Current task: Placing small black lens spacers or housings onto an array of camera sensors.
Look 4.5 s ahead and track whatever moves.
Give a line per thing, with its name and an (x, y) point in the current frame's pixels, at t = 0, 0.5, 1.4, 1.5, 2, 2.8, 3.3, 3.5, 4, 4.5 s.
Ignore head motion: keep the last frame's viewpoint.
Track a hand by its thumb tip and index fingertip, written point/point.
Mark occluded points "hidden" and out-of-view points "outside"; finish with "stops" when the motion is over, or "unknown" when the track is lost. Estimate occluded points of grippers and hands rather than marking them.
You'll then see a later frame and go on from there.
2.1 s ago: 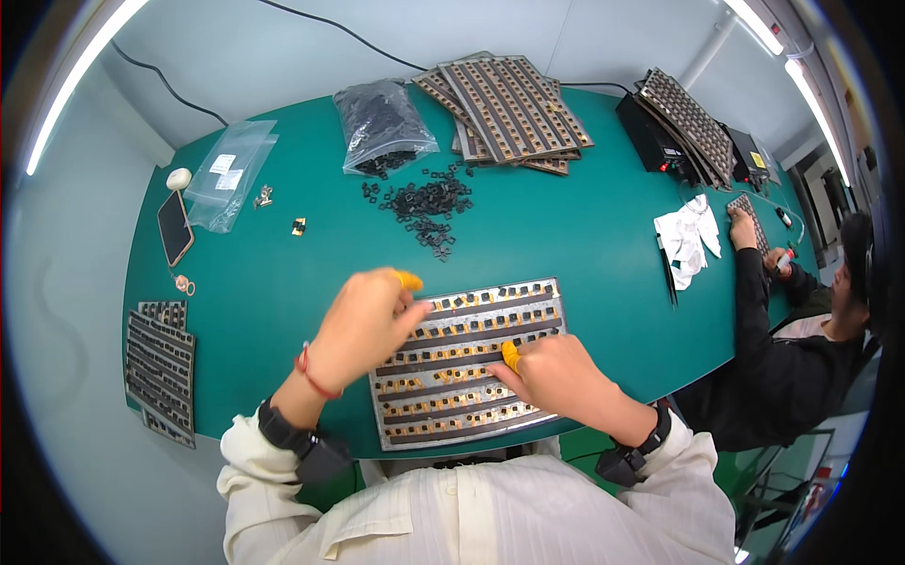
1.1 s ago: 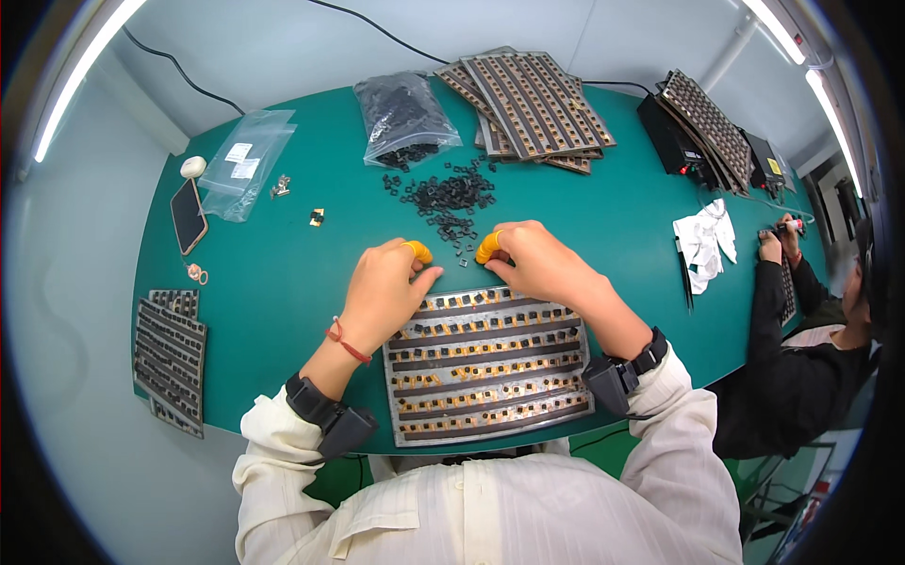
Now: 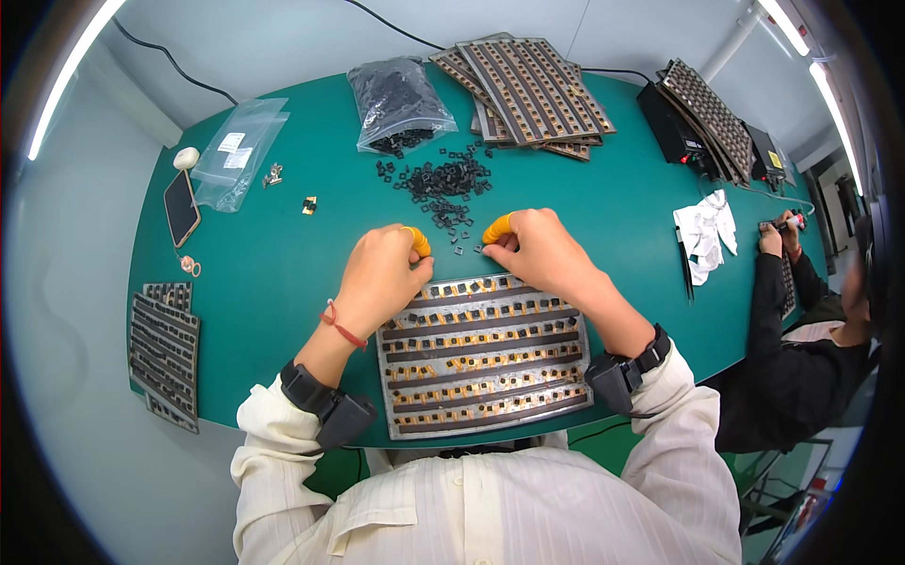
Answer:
small black lens spacer: (430, 257) (460, 338) hidden hidden hidden hidden hidden hidden hidden hidden
small black lens spacer: (479, 249) (484, 247) (508, 337) (508, 337) hidden hidden hidden hidden hidden hidden
small black lens spacer: hidden hidden hidden hidden (446, 253) (446, 257) (460, 292) (475, 337) (472, 337) hidden
small black lens spacer: hidden hidden hidden hidden hidden (487, 272) (490, 338) (497, 337) (497, 334) hidden
left hand: (426, 260)/(419, 253) (453, 345)/(448, 337) (461, 304)/(436, 298) (455, 277)/(434, 268) (444, 256)/(434, 253) (438, 260)/(436, 248) (458, 299)/(448, 293) (472, 344)/(465, 336) (477, 371)/(444, 378) (488, 365)/(456, 368)
right hand: (491, 249)/(494, 238) (491, 249)/(496, 237) (504, 364)/(526, 363) (496, 362)/(525, 363) (499, 283)/(504, 272) (493, 278)/(498, 267) (498, 346)/(508, 339) (496, 359)/(520, 364) (487, 261)/(490, 247) (480, 240)/(480, 227)

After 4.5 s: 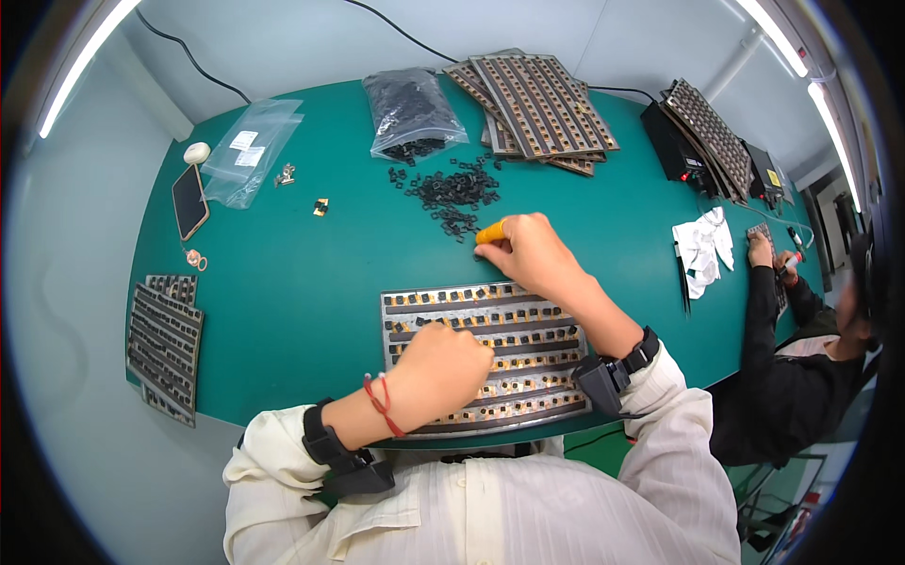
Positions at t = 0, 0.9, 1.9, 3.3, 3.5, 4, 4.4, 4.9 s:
small black lens spacer: (475, 246) (476, 254) (480, 345) hidden hidden hidden hidden hidden
small black lens spacer: hidden (453, 251) (450, 283) hidden hidden hidden hidden hidden
small black lens spacer: hidden hidden hidden hidden hidden (442, 255) (431, 252) (419, 257)
left hand: (489, 369)/(458, 372) (448, 254)/(435, 253) (448, 288)/(439, 281) (438, 247)/(415, 225) (453, 246)/(434, 227) (444, 264)/(437, 244) (428, 254)/(421, 249) (421, 265)/(414, 251)
right hand: (485, 249)/(486, 236) (484, 257)/(485, 250) (488, 353)/(496, 344) (495, 296)/(515, 286) (500, 244)/(509, 231) (475, 262)/(480, 254) (488, 254)/(489, 247) (482, 265)/(486, 254)

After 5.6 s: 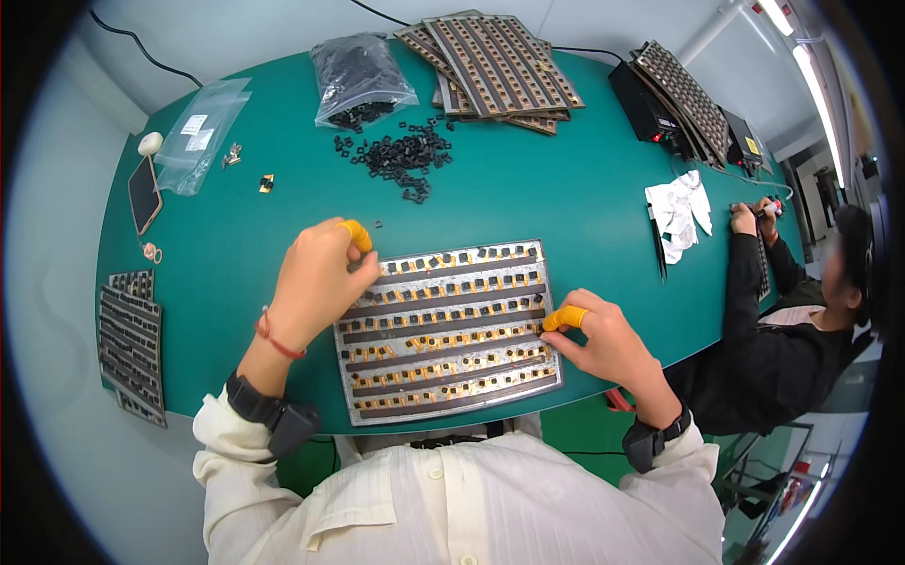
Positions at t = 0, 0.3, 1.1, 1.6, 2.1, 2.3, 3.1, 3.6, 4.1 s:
small black lens spacer: (371, 251) (350, 334) (357, 351) hidden hidden hidden hidden hidden hidden
small black lens spacer: (379, 223) (379, 223) (379, 223) (379, 223) (378, 229) (373, 228) (380, 350) (371, 351) hidden
small black lens spacer: hidden hidden hidden (429, 226) (436, 225) (434, 223) (469, 252) (534, 327) (530, 328)
left hand: (368, 255)/(358, 247) (347, 341)/(338, 333) (382, 379)/(341, 381) (372, 235)/(365, 215) (374, 233)/(371, 222) (369, 231)/(363, 224) (377, 357)/(370, 348) (392, 386)/(353, 390) (391, 265)/(374, 244)
right hand: (548, 338)/(552, 326) (544, 347)/(562, 343) (449, 214)/(452, 195) (438, 232)/(442, 219) (454, 219)/(459, 209) (439, 228)/(447, 219) (478, 258)/(482, 244) (540, 336)/(545, 322) (523, 349)/(555, 355)

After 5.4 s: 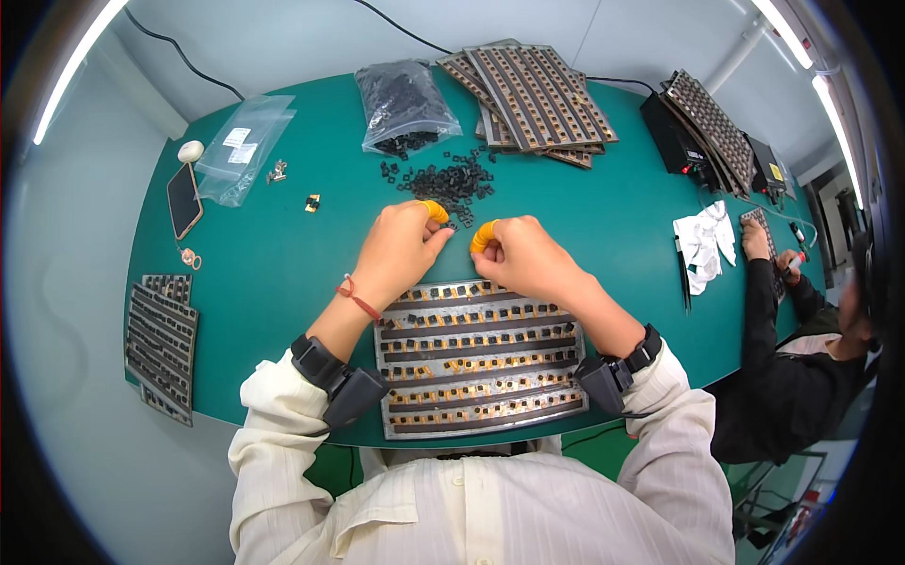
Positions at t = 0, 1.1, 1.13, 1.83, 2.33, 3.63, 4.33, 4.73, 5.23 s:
small black lens spacer: (448, 225) (425, 368) (426, 369) (422, 369) hidden hidden hidden hidden hidden
small black lens spacer: (474, 254) (486, 281) (491, 289) (550, 357) (550, 356) hidden hidden hidden hidden
small black lens spacer: hidden hidden hidden hidden hidden (430, 251) (453, 362) (451, 367) (437, 368)
small black lens spacer: hidden hidden hidden hidden hidden (475, 239) (487, 258) (547, 342) (540, 355)
left hand: (445, 233)/(439, 219) (420, 376)/(413, 369) (420, 379)/(413, 371) (445, 396)/(411, 408) (440, 388)/(406, 394) (431, 257)/(423, 248) (450, 368)/(444, 360) (449, 376)/(439, 370) (436, 379)/(425, 367)
right hand: (480, 258)/(485, 255) (495, 288)/(497, 274) (499, 295)/(500, 281) (554, 365)/(559, 352) (540, 375)/(569, 384) (489, 238)/(487, 229) (494, 264)/(496, 253) (552, 348)/(557, 335) (546, 361)/(552, 347)

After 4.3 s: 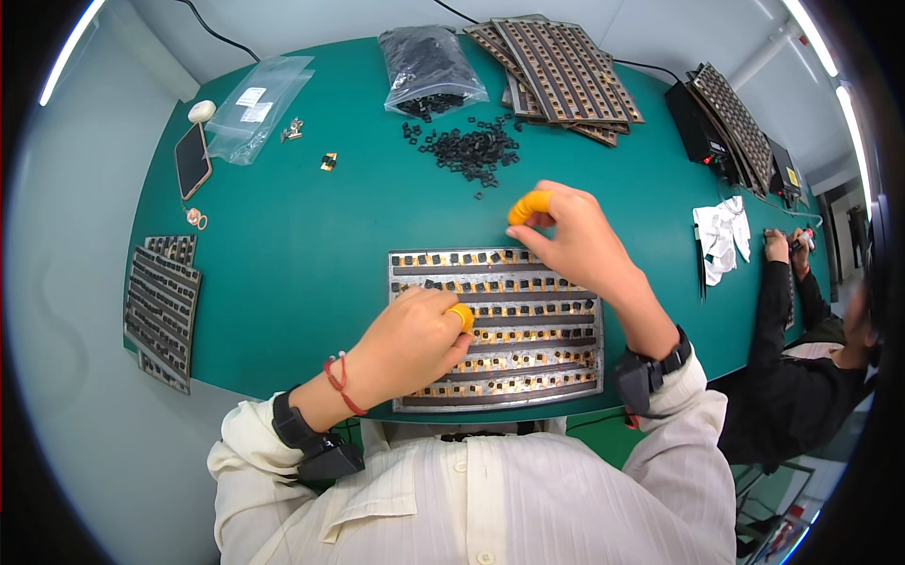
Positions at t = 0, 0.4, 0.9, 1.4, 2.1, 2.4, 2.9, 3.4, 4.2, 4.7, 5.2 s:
small black lens spacer: (468, 333) (464, 339) (450, 338) (452, 343) (457, 338) (455, 340) hidden hidden hidden hidden hidden
small black lens spacer: (509, 226) (565, 319) (557, 331) (560, 330) (570, 328) (570, 326) (549, 332) hidden hidden hidden hidden
small black lens spacer: (478, 195) (478, 195) (478, 195) (478, 195) (478, 195) (478, 195) (478, 195) (478, 195) (478, 195) (448, 218) (472, 313)
small black lens spacer: hidden hidden hidden hidden hidden hidden hidden hidden (482, 214) (478, 215) (520, 244)
left hand: (464, 339)/(458, 330) (462, 348)/(452, 340) (449, 350)/(438, 337) (446, 359)/(437, 348) (441, 363)/(434, 350) (422, 356)/(435, 346) (436, 330)/(442, 313) (472, 204)/(463, 186) (434, 227)/(436, 207) (448, 222)/(437, 217) (467, 320)/(459, 311)
right hand: (516, 233)/(518, 222) (570, 325)/(575, 311) (563, 338)/(569, 324) (565, 336)/(570, 323) (574, 332)/(579, 320) (575, 335)/(580, 322) (552, 349)/(566, 342) (557, 349)/(586, 352) (493, 217)/(494, 203) (483, 219)/(488, 207) (527, 253)/(530, 240)

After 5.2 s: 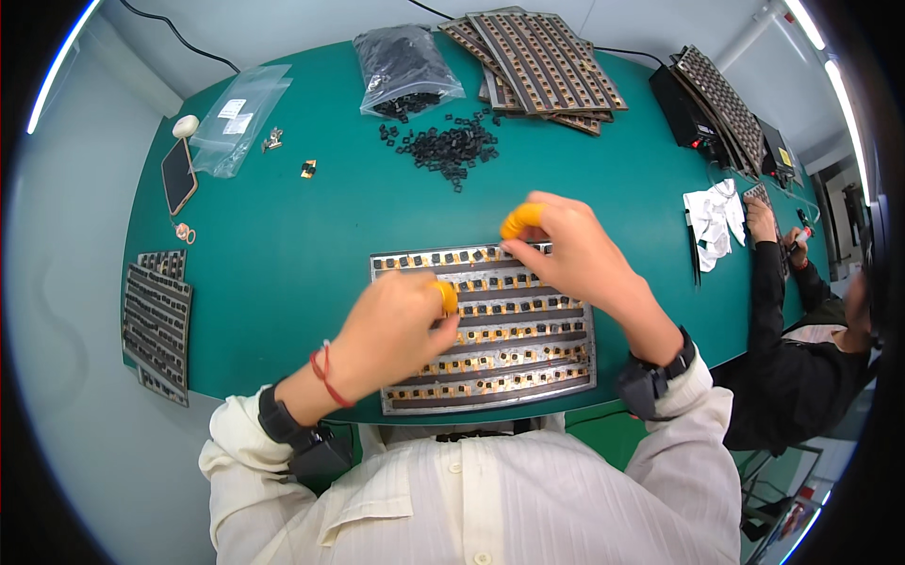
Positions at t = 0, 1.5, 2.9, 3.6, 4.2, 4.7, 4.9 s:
pile of small black lens spacers: (451, 147) (459, 147) (469, 153) stops
small black lens spacer: (502, 240) (522, 335) hidden hidden hidden hidden hidden
small black lens spacer: hidden hidden (432, 220) (430, 218) (449, 285) (477, 335) (471, 333)
small black lens spacer: hidden hidden (469, 228) (515, 196) (497, 213) (522, 279) (512, 338)
left hand: (452, 320)/(444, 311) (412, 160)/(410, 158) (411, 223)/(401, 206) (427, 222)/(417, 213) (443, 290)/(434, 280) (474, 343)/(463, 335) (477, 365)/(453, 363)
right hand: (510, 248)/(512, 235) (530, 349)/(560, 351) (474, 232)/(478, 225) (521, 201)/(521, 190) (507, 214)/(509, 204) (525, 290)/(534, 279) (517, 345)/(528, 337)

